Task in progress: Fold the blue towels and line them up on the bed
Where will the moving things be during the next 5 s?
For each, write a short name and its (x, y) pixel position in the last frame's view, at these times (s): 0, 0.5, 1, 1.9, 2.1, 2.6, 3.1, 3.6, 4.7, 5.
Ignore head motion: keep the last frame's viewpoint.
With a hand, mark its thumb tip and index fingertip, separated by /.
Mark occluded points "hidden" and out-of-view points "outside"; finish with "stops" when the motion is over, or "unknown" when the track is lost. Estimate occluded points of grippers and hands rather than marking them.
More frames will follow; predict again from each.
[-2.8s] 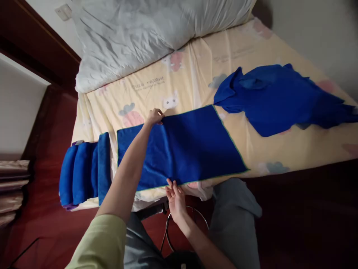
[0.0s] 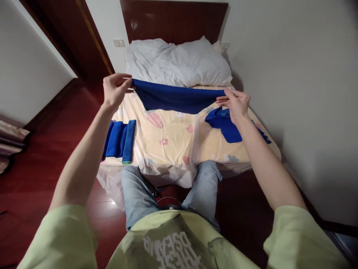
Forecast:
blue towel with green trim: (176, 98) (174, 143) (174, 144) (173, 147) (173, 147) (173, 146) (173, 146) (173, 146) (174, 143) (174, 143)
left hand: (132, 82)/(131, 81) (150, 158)/(150, 155) (149, 157)/(148, 158) (148, 162)/(146, 163) (147, 161)/(146, 163) (148, 155)/(148, 155) (160, 145)/(158, 138) (155, 129)/(154, 129) (169, 144)/(167, 137) (168, 145)/(167, 138)
right hand: (222, 89)/(219, 96) (194, 154)/(197, 159) (197, 159)/(199, 163) (197, 164)/(198, 166) (197, 164)/(199, 167) (197, 149)/(197, 145) (183, 141)/(185, 135) (184, 140)/(185, 135) (176, 146)/(176, 137) (182, 147)/(186, 140)

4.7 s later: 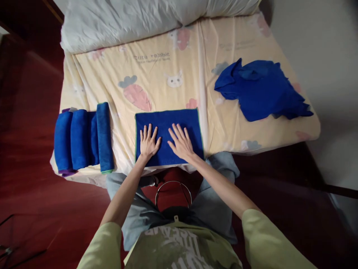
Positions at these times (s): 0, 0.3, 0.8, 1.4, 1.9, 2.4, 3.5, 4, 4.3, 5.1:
blue towel with green trim: (169, 137) (169, 137) (169, 137) (169, 137) (168, 144) (166, 144) (166, 143) (167, 142) (167, 145) (167, 141)
left hand: (161, 138)/(157, 127) (161, 139)/(157, 128) (150, 121)/(144, 111) (152, 150)/(153, 140) (138, 172)/(145, 162) (138, 169)/(142, 160) (133, 165)/(137, 159) (131, 161)/(134, 156) (132, 161)/(134, 160) (134, 157)/(135, 161)
right hand: (171, 141)/(170, 128) (181, 139)/(185, 128) (184, 120)/(189, 109) (186, 143)/(184, 131) (201, 164)/(191, 158) (199, 160)/(191, 155) (201, 157)/(196, 153) (203, 154)/(200, 150) (204, 151)/(201, 149) (201, 145)/(199, 145)

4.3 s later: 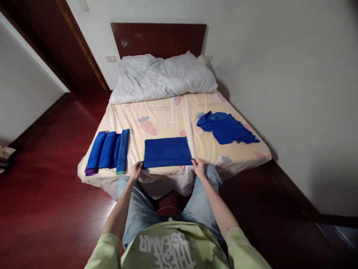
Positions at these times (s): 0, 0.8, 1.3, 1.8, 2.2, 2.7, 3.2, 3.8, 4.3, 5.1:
left hand: (143, 163)/(143, 165) (143, 162)/(143, 166) (143, 162)/(143, 165) (144, 162)/(143, 165) (144, 162)/(143, 164) (144, 162)/(143, 164) (143, 164)/(146, 164) (147, 169)/(148, 163) (144, 168)/(146, 163) (143, 165)/(145, 163)

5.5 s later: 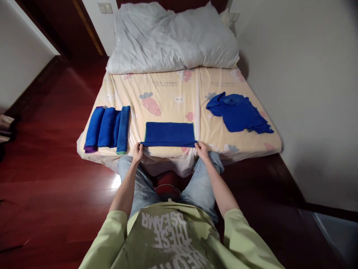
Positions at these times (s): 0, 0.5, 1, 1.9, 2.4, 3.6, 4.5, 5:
left hand: (142, 144)/(143, 145) (142, 143)/(143, 146) (143, 143)/(143, 145) (144, 146)/(147, 144) (147, 150)/(148, 143) (144, 144)/(144, 145) stops
right hand: (195, 144)/(197, 147) (195, 143)/(197, 147) (194, 143)/(194, 146) (194, 146)/(190, 144) (193, 150)/(190, 143) (196, 144)/(195, 142) stops

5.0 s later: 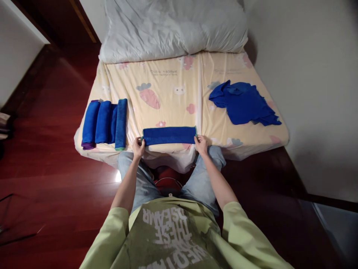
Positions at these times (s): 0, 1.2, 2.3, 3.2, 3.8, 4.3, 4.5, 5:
blue towel with green trim: (169, 135) (170, 136) (169, 138) (169, 139) (170, 138) (149, 131) (130, 127) (117, 126)
left hand: (143, 140)/(142, 139) (147, 146)/(147, 138) (142, 139)/(142, 141) (143, 136)/(142, 136) (147, 141)/(151, 137) (132, 152)/(136, 147) (123, 155)/(127, 149) (116, 149)/(119, 142)
right hand: (195, 137)/(196, 137) (195, 144)/(192, 138) (196, 136)/(195, 139) (195, 137)/(194, 137) (192, 140)/(190, 137) (170, 110)/(168, 111) (139, 100)/(139, 102) (118, 103)/(116, 105)

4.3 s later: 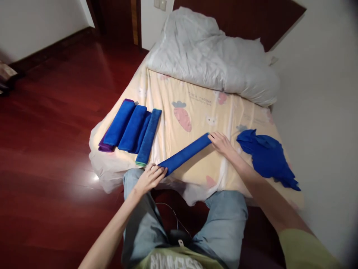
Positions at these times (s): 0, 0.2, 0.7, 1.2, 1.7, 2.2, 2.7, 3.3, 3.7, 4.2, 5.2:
blue towel with green trim: (185, 155) (166, 143) (145, 133) stops
blue towel: (270, 161) (270, 161) (270, 161) (270, 161) (270, 161) (270, 161) (271, 160) (259, 179) (231, 185) (217, 186) (224, 186)
left hand: (160, 174)/(168, 170) (150, 175)/(157, 169) (138, 161)/(145, 153) (146, 197)/(152, 186) (153, 196)/(154, 186) unknown
right hand: (211, 140)/(207, 139) (182, 117)/(179, 118) (153, 110)/(150, 110) (215, 163)/(213, 154) (236, 193)/(231, 186) (264, 180)/(256, 173) (267, 177)/(258, 175) (239, 196)/(232, 182) (208, 228)/(204, 216) (214, 216)/(210, 209) (202, 220)/(199, 216)

